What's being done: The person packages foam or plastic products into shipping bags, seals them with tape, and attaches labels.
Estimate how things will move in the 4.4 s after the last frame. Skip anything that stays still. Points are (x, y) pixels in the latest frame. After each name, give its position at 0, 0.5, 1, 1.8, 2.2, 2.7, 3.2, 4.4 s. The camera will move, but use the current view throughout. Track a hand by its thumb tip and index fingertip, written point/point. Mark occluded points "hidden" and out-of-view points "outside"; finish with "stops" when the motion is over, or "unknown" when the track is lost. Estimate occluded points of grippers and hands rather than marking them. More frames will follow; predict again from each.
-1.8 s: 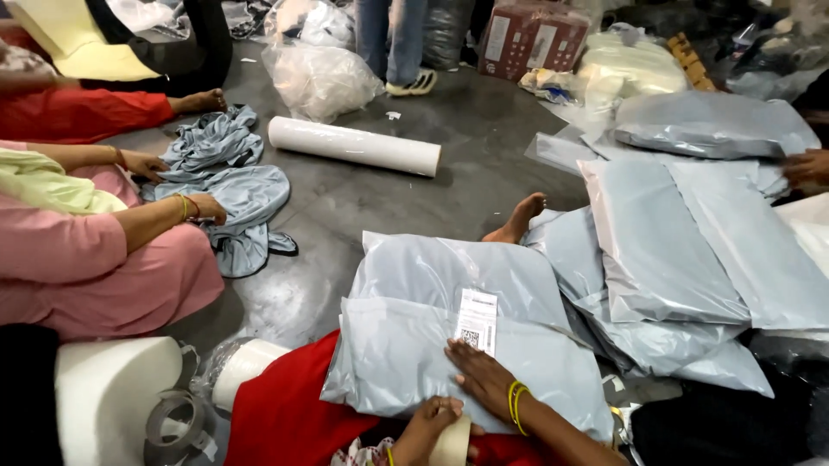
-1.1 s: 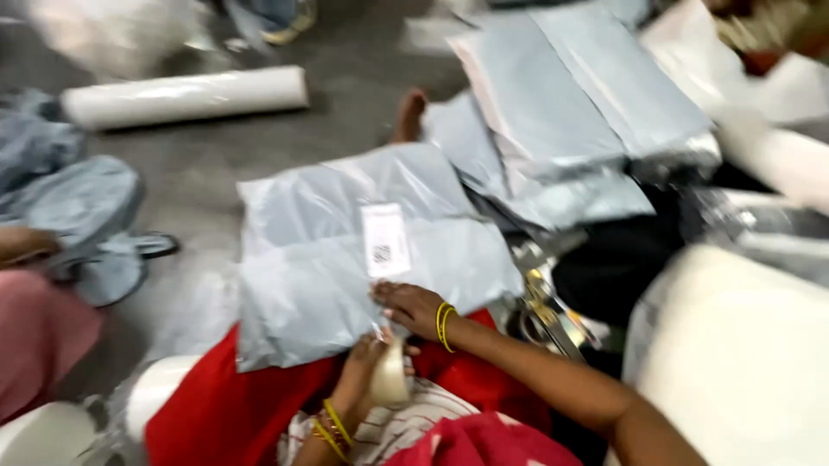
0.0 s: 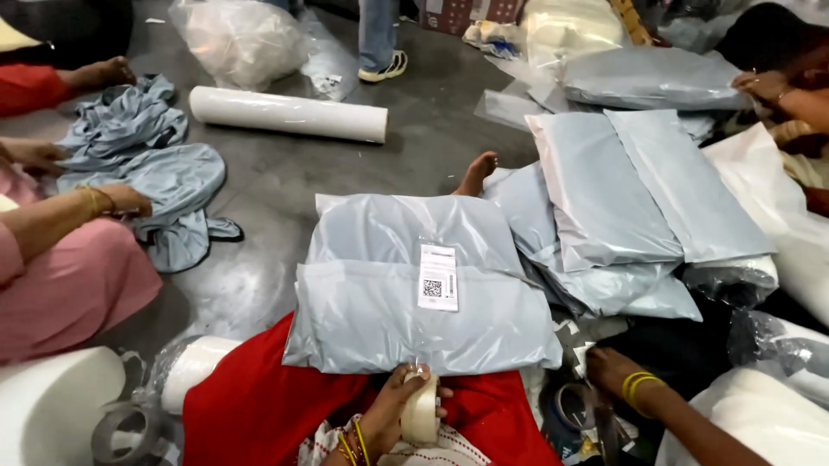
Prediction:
clear tape roll: (420, 409) (426, 403) (423, 402) (432, 426) (430, 399) (440, 380) (438, 411) (431, 388)
brass-handled scissors: (601, 408) (704, 355) (503, 388) (478, 351) (423, 343) (431, 344) stops
left hand: (423, 375)/(425, 373) (429, 377)/(430, 362) (428, 374)/(428, 364) (443, 425)/(452, 400) (439, 402)/(439, 366) (449, 406)/(415, 338) (447, 409)/(434, 367) (435, 382)/(432, 371)
right hand: (599, 380)/(593, 374) (684, 392)/(695, 394) (574, 398)/(579, 415) (532, 383)/(523, 353) (448, 367)/(438, 350) (452, 245)/(463, 242) (432, 246)/(454, 211) (480, 375)/(470, 355)

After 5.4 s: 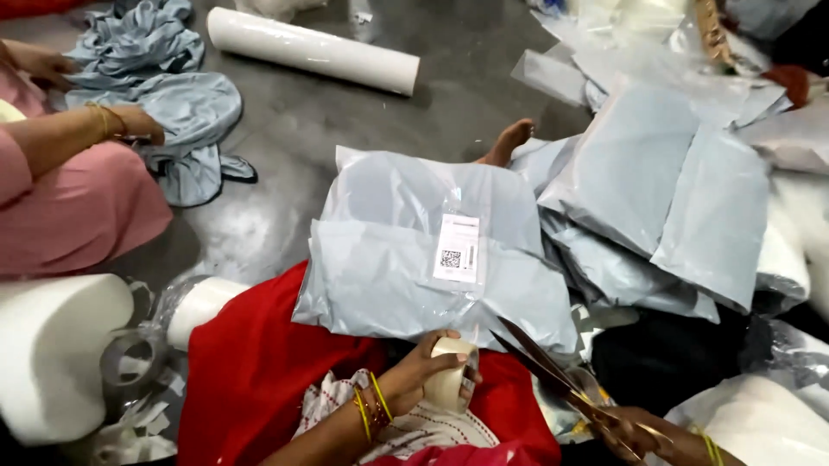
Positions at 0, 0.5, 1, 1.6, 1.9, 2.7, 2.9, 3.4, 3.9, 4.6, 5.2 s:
grey shipping bag with label: (434, 246) (434, 246) (434, 246) (471, 260) (604, 170) (486, 13) stops
clear tape roll: (449, 373) (449, 390) (490, 324) (377, 285) (319, 262) (362, 276) (370, 281) (435, 326) (425, 326) (426, 339) (308, 263)
brass-handled scissors: (516, 362) (548, 380) hidden hidden hidden hidden hidden hidden (632, 355) stops
grey shipping bag: (667, 192) (667, 192) (667, 192) (667, 192) (667, 192) (667, 192) (667, 192) (667, 192) (667, 192) (686, 202) (532, 171)
left hand: (462, 358)/(457, 336) (463, 384)/(465, 356) (503, 327)/(496, 295) (342, 279)/(360, 249) (275, 272)/(295, 240) (349, 272)/(343, 242) (369, 280)/(362, 249) (450, 323)/(453, 279) (436, 323)/(439, 304) (438, 333)/(440, 329) (300, 257)/(295, 245)

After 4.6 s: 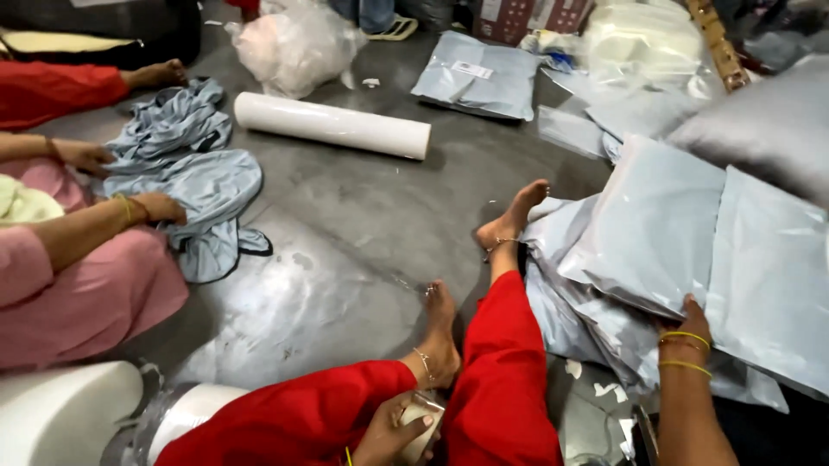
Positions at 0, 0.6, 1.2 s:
clear tape roll: (418, 426) (286, 354) (294, 359)
grey shipping bag: (706, 252) (464, 309) (421, 315)
left hand: (430, 420)/(434, 412) (277, 349)/(273, 336) (289, 349)/(288, 334)
right hand: (693, 295)/(686, 293) (429, 409)/(408, 389) (543, 339)/(552, 328)

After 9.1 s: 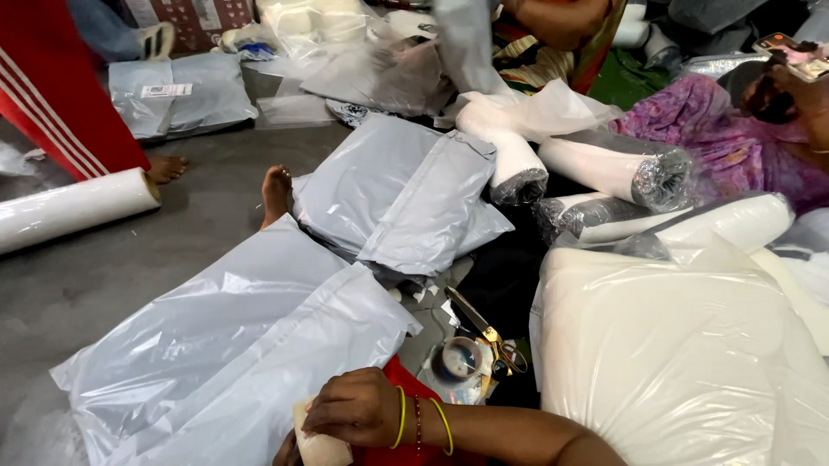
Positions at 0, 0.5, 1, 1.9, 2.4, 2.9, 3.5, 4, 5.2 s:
clear tape roll: (321, 435) (322, 438) (332, 447) (349, 398) (359, 387) (358, 389) (310, 417) (307, 455) (323, 449)
white QR shipping label: hidden hidden outside outside (262, 368) (264, 358) (244, 341) stops
right hand: (314, 436)/(308, 429) (316, 439)/(309, 433) (343, 435)/(325, 424) (360, 366)/(354, 359) (367, 354)/(363, 346) (367, 357)/(362, 350) (304, 376)/(303, 372) (200, 295)/(203, 292) (283, 387)/(264, 391)

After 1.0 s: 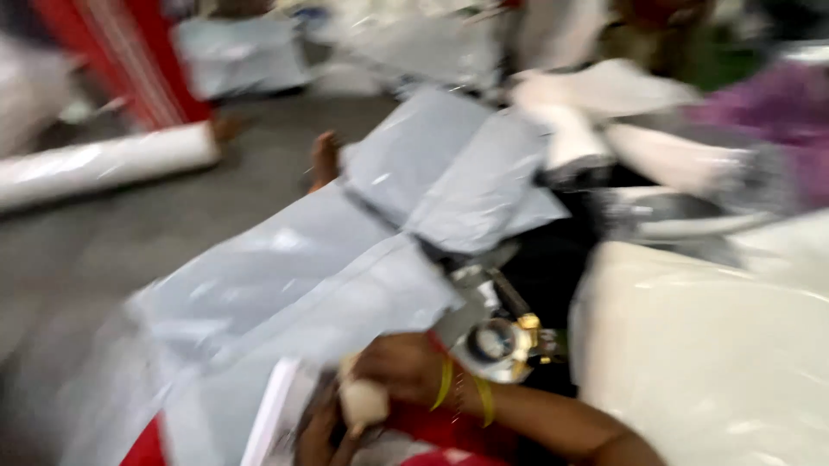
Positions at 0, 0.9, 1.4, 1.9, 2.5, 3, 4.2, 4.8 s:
clear tape roll: (363, 395) (385, 353) (397, 344) (394, 346) (345, 365) (337, 399) (351, 398) (354, 413)
white QR shipping label: (275, 412) (195, 464) (303, 314) (304, 306) (290, 287) stops
right hand: (374, 387)/(359, 373) (399, 325)/(394, 317) (407, 315)/(405, 306) (406, 318)/(402, 311) (343, 326)/(343, 323) (255, 237)/(258, 235) (320, 334)/(302, 335) (463, 274)/(464, 278)

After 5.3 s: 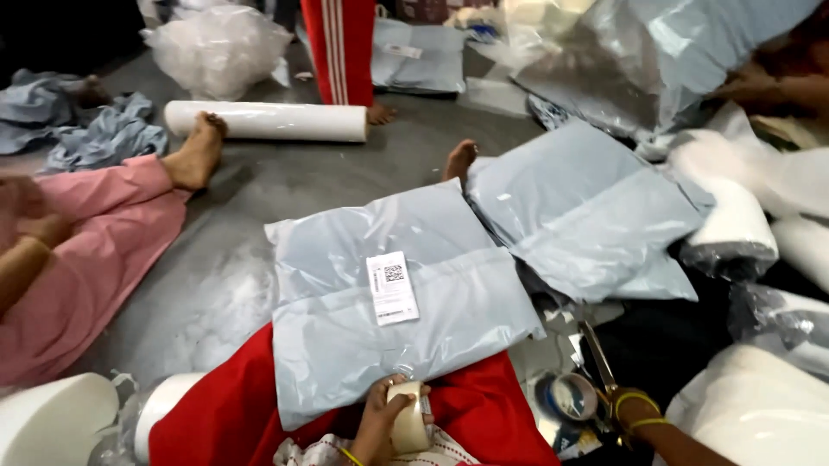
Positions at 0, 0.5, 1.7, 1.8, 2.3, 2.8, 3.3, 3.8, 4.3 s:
clear tape roll: (409, 417) (398, 405) (403, 424) (408, 439) (422, 407) (420, 393) (418, 408) stops
brass-handled scissors: (605, 375) (617, 367) (467, 384) (489, 375) (447, 305) (438, 346) stops
left hand: (408, 391)/(404, 376) (392, 374)/(402, 367) (405, 398)/(412, 383) (413, 413)/(422, 392) (427, 408)/(424, 370) (423, 403)/(392, 350) (421, 408)/(397, 370) (416, 398)/(396, 366) (417, 391)/(399, 368)
right hand: (606, 433)/(612, 426) (647, 373)/(648, 375) (537, 390)/(550, 385) (552, 382)/(562, 378) (460, 336)/(462, 320) (404, 278)/(416, 268) (381, 246)/(393, 232) (386, 304)/(379, 268) (414, 363)/(397, 347)

